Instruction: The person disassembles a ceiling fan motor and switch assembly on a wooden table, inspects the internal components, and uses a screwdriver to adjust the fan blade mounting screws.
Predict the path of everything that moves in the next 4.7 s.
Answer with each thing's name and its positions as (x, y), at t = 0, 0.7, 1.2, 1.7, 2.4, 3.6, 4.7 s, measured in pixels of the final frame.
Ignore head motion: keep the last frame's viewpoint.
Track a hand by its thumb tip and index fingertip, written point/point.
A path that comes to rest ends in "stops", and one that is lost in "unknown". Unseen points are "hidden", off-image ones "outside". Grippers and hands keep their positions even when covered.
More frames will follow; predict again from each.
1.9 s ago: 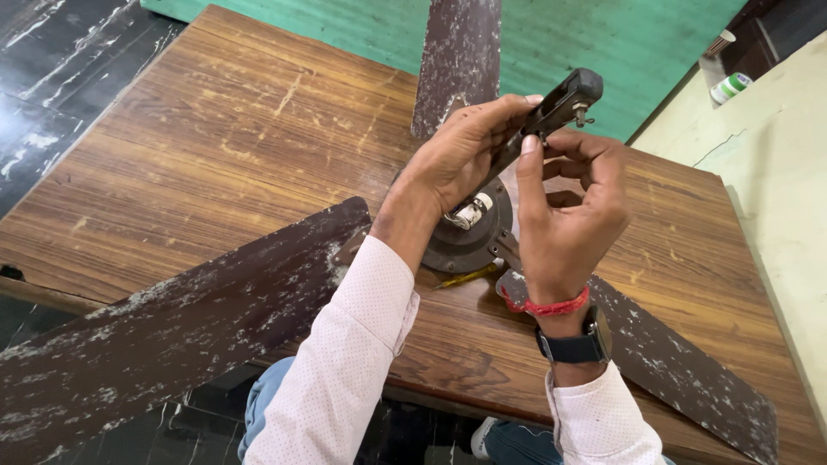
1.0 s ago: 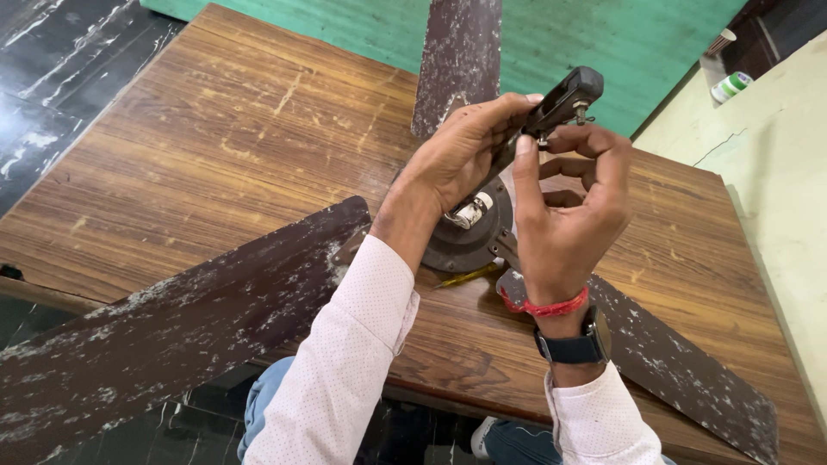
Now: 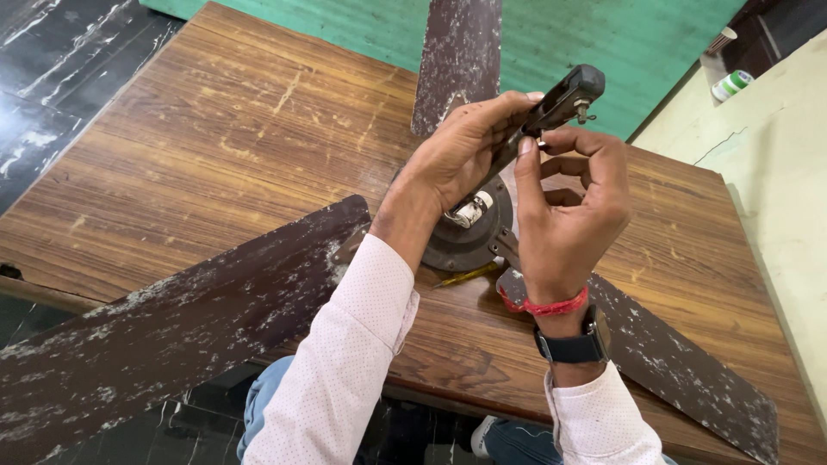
right hand: (525, 141)/(554, 141) (524, 139)/(556, 134) (526, 144)/(545, 144) (527, 138)/(552, 141) (522, 142)/(550, 141) (521, 150)/(548, 153) (562, 129)/(578, 97)

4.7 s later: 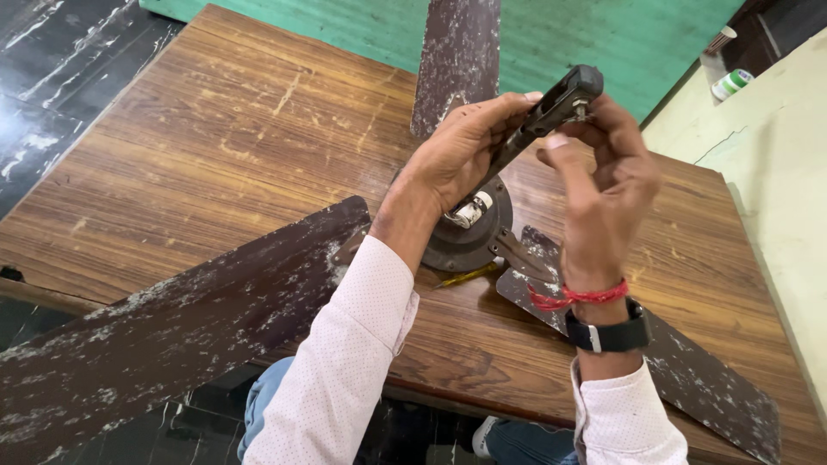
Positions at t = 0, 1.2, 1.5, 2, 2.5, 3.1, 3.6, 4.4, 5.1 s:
black metal shackle bracket: (567, 98) (609, 145) (519, 278) (442, 344) (427, 363) (443, 365) stops
small metal bolt: (543, 155) hidden hidden hidden hidden (447, 352) (462, 349) stops
yellow screwdriver: (469, 274) (469, 274) (469, 274) (469, 274) (469, 274) (469, 274) (450, 298) (559, 266) (615, 228)
left hand: (524, 98)/(541, 107) (501, 91)/(505, 100) (451, 113)/(459, 124) (424, 231)/(423, 233) (411, 334)/(398, 329) (388, 347)/(401, 334) (394, 341)/(407, 323) (482, 244)/(437, 162) (497, 260)/(481, 178)
right hand: (562, 129)/(579, 97) (585, 170)/(583, 153) (488, 289)/(492, 265) (443, 362)/(453, 338) (457, 351)/(445, 333) (465, 352)/(452, 329) (472, 319)/(460, 289) (550, 264)/(547, 240) (610, 225)/(644, 213)

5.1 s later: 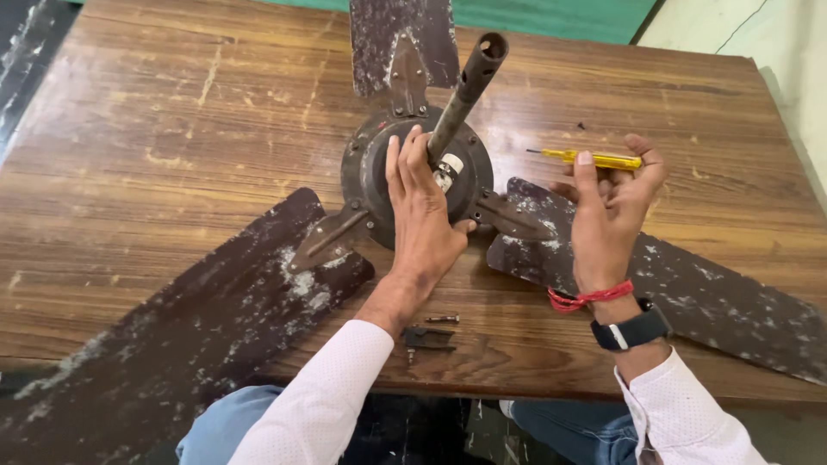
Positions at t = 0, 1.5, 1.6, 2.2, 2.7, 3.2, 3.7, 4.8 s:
yellow screwdriver: (592, 159) (533, 178) (533, 179) (521, 185) (514, 187) (506, 190) (504, 191) (510, 187)
right hand: (583, 157)/(622, 134) (522, 181)/(551, 151) (521, 182)/(550, 152) (512, 187)/(530, 154) (510, 191)/(519, 162) (503, 194)/(508, 164) (499, 193)/(502, 164) (517, 186)/(529, 168)

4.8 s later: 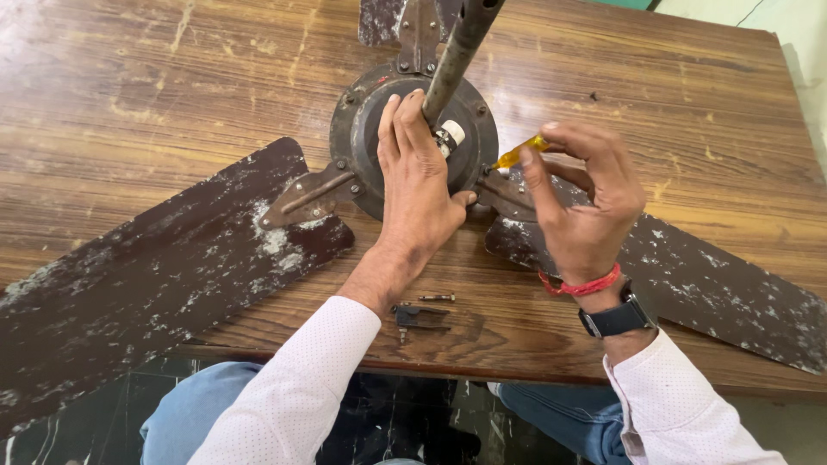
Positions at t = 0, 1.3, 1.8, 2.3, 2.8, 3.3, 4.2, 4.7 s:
left hand: (468, 192)/(424, 95) (469, 189)/(423, 93) (468, 189)/(422, 93) (470, 188)/(421, 90) (471, 189)/(420, 91) (471, 185)/(422, 91) (478, 183)/(431, 90) (478, 190)/(441, 89)

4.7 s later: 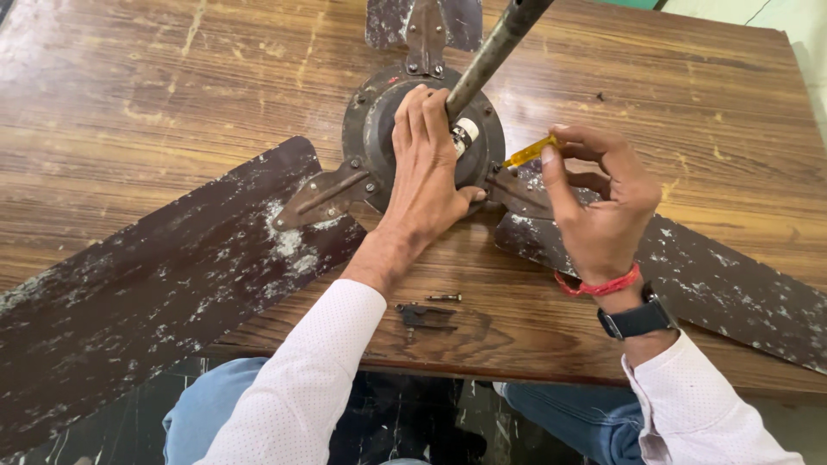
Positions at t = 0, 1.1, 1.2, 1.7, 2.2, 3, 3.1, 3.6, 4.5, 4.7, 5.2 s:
right hand: (548, 151)/(559, 130) (533, 161)/(550, 141) (536, 160)/(550, 139) (535, 157)/(550, 136) (535, 158)/(550, 142) stops

